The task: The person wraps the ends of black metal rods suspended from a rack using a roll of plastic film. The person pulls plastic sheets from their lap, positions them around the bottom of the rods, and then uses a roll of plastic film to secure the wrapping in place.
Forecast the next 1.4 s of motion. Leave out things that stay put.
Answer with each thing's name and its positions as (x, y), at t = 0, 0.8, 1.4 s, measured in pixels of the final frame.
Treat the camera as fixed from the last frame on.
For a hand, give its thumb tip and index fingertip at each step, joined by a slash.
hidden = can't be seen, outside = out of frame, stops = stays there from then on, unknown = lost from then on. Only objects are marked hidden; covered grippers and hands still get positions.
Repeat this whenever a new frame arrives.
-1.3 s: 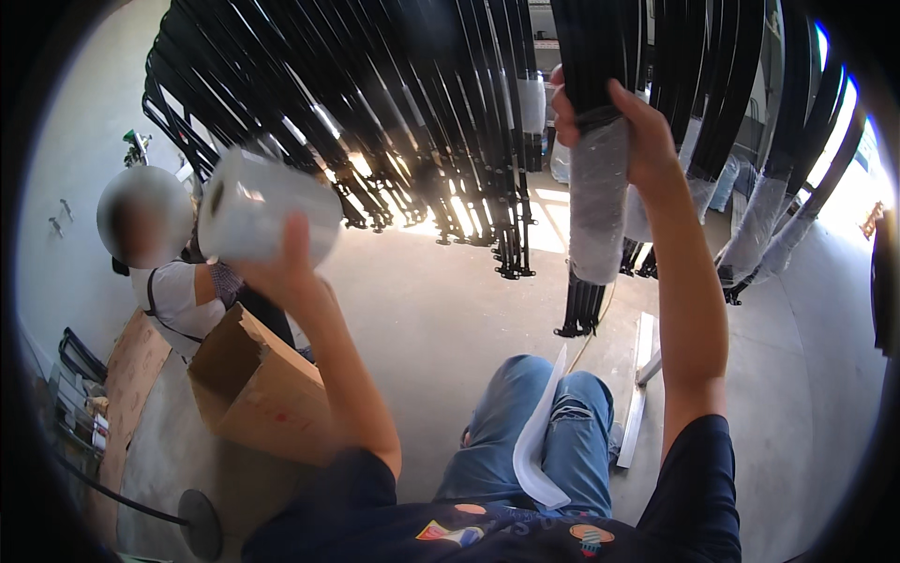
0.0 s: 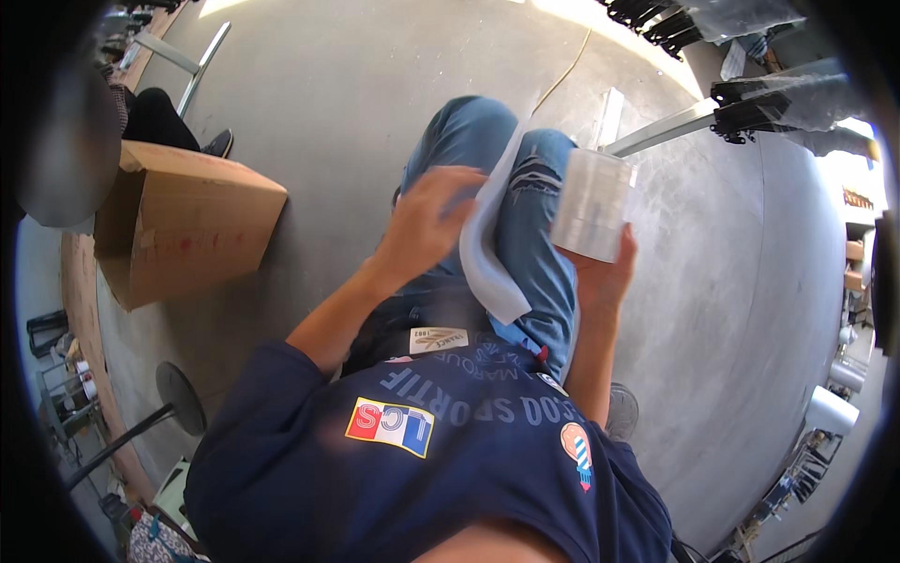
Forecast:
roll of clear plastic film: (593, 205) (495, 256) (507, 250)
left hand: (474, 201)/(477, 176) (408, 324)/(396, 324) (417, 315)/(411, 302)
right hand: (626, 225)/(595, 201) (504, 267)/(533, 233) (425, 293)/(428, 292)

